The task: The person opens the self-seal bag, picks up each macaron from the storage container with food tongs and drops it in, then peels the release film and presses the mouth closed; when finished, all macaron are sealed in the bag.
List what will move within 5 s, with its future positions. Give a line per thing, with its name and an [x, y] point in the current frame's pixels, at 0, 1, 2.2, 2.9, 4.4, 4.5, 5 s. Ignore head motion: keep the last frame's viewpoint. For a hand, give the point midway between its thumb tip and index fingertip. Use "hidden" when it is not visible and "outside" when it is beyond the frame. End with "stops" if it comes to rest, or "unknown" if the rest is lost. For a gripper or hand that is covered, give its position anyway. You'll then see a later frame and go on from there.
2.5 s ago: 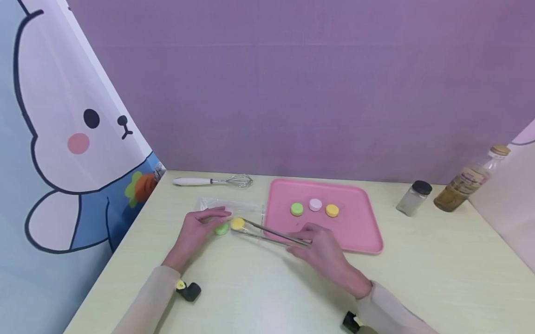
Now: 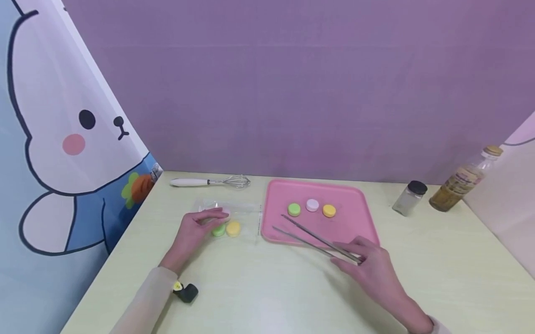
metal food tongs: [318, 243] [363, 246] [360, 236] [360, 238] [294, 241] [288, 241] [277, 233]
yellow macaron: [329, 211] [329, 211] [329, 211] [329, 212] [254, 221] [250, 220] [243, 218]
right hand: [332, 255] [377, 260] [372, 246] [373, 250] [303, 252] [299, 251] [287, 243]

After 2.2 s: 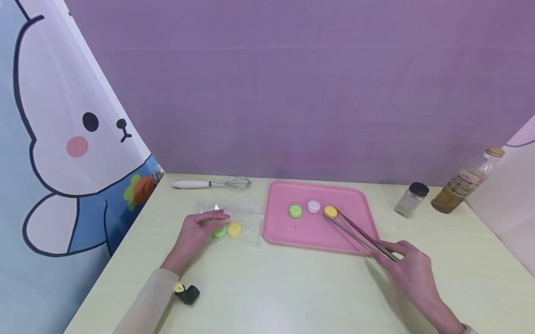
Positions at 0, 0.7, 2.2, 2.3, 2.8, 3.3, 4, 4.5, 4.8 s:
metal food tongs: [362, 238] [362, 239] [295, 243] [289, 242] [278, 234] [271, 231] [273, 230] [279, 233] [290, 236]
yellow macaron: [330, 212] [330, 213] [255, 222] [252, 222] [244, 219] [240, 217] stops
right hand: [374, 248] [375, 251] [304, 253] [300, 252] [288, 244] [282, 241] [283, 240] [290, 242] [303, 247]

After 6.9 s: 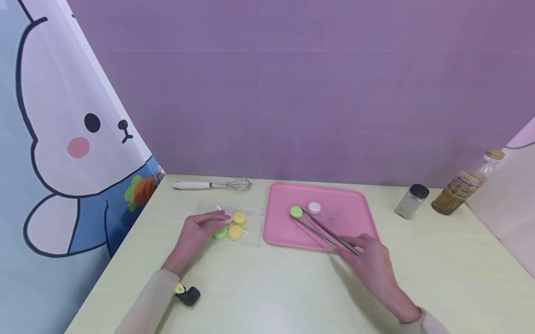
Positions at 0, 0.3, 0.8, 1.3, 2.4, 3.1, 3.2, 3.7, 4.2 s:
metal food tongs: [329, 235] [328, 235] [325, 237] [309, 244] [287, 248] [284, 248] [284, 248] [291, 248] [308, 246]
green macaron: [296, 212] [296, 213] [290, 215] [270, 222] [247, 231] stops
right hand: [336, 244] [337, 244] [333, 248] [318, 254] [295, 258] [293, 258] [293, 258] [302, 259] [319, 257]

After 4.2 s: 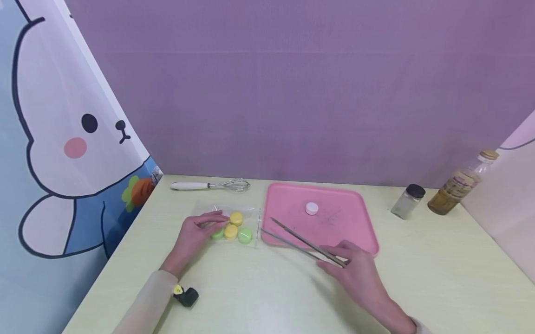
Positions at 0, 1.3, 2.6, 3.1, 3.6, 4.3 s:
metal food tongs: [306, 246] [348, 234] [342, 231] [326, 236] [298, 242] [281, 237]
pale purple macaron: [312, 208] [312, 208] [311, 209] [290, 214] [262, 222] [249, 220]
right hand: [317, 257] [357, 245] [351, 241] [335, 248] [307, 253] [292, 248]

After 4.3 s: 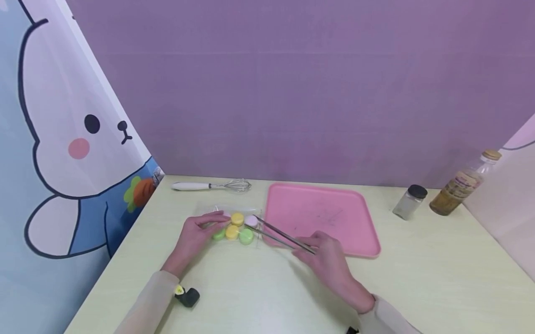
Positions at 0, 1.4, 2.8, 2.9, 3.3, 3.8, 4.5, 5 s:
metal food tongs: [283, 238] [296, 244] [431, 253] [431, 252] [427, 251] [430, 253] [435, 256] [443, 265]
right hand: [293, 248] [306, 256] [444, 269] [445, 268] [443, 265] [446, 267] [447, 268] [374, 266]

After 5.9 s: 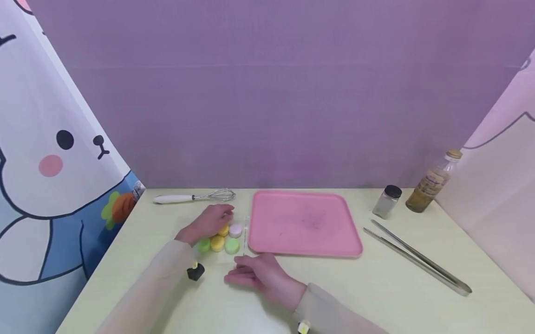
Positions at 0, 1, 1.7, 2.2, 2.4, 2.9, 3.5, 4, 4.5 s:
clear self-seal bag: [221, 238] [221, 243] [227, 251] [239, 253] [245, 252] [259, 257] [271, 268] [284, 275] [297, 273]
yellow macaron: [217, 243] [220, 250] [230, 257] [243, 258] [249, 260] [267, 271] hidden hidden hidden
yellow macaron: [223, 230] [221, 236] [225, 242] [233, 245] [238, 246] [252, 260] hidden hidden hidden
green macaron: [232, 246] [235, 249] [242, 250] [251, 248] [256, 247] [270, 251] [289, 282] [302, 284] [314, 279]
pale purple macaron: [236, 230] [235, 234] [237, 235] [242, 233] [245, 233] [252, 240] [261, 271] [273, 279] [287, 276]
green macaron: [204, 245] [206, 255] [216, 267] [237, 268] [245, 271] [259, 278] [273, 292] [287, 300] [302, 293]
pale purple macaron: hidden [208, 241] [214, 250] [228, 255] [234, 256] [243, 265] [254, 279] [265, 288] [281, 283]
left hand: [230, 212] [233, 220] [232, 221] [234, 219] [234, 219] [234, 227] [237, 237] [244, 247] [259, 243]
right hand: [237, 259] [235, 265] [246, 270] [258, 264] [268, 267] [291, 266] [311, 264] [323, 260] [334, 251]

